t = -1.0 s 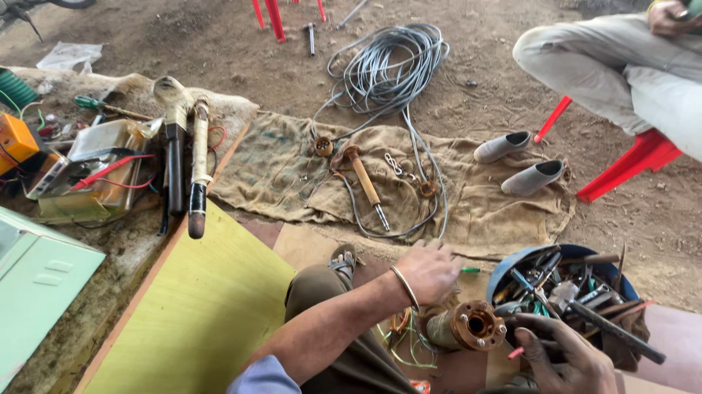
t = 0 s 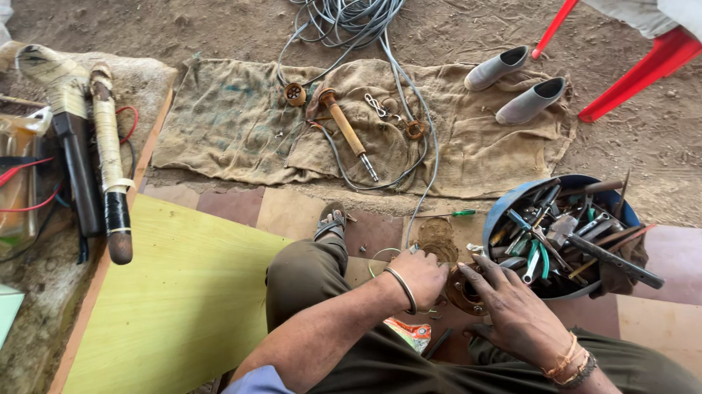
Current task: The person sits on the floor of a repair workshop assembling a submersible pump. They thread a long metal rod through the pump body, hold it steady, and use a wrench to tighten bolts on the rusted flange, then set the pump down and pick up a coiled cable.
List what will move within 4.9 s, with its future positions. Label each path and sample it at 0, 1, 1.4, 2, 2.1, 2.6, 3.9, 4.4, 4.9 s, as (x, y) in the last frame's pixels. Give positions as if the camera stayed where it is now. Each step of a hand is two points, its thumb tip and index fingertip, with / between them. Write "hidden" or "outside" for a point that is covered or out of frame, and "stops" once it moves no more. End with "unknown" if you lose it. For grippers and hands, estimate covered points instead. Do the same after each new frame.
cylindrical pump body with rusted flange: (461, 287) (452, 280) (451, 276) (446, 265) (449, 262) (448, 260) (440, 267) hidden hidden
left hand: (434, 292)/(435, 273) (428, 289)/(431, 266) (429, 281)/(421, 252) (408, 265)/(392, 236) (409, 264)/(393, 235) (424, 282)/(418, 259) (416, 263)/(417, 248) (410, 267)/(409, 250) (425, 270)/(416, 252)
right hand: (473, 329)/(462, 260) (450, 303)/(460, 248) (450, 296)/(464, 257) (461, 261)/(477, 235) (466, 252)/(486, 227) (453, 271)/(473, 236) (444, 304)/(449, 248) unknown

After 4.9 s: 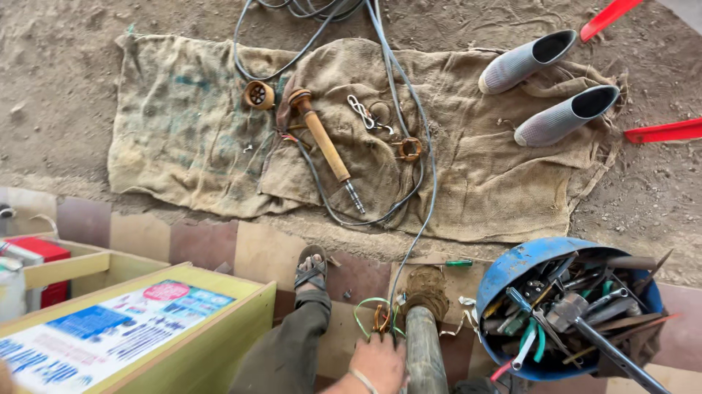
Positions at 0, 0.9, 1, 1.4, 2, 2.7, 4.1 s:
cylindrical pump body with rusted flange: hidden (418, 366) (420, 365) (466, 292) (472, 100) (483, 88) (481, 89)
left hand: (405, 374)/(397, 343) (418, 335)/(457, 365) (421, 333)/(459, 363) (452, 298)/(496, 329) (464, 292)/(471, 315) (416, 211)/(404, 211) (387, 93)/(394, 109)

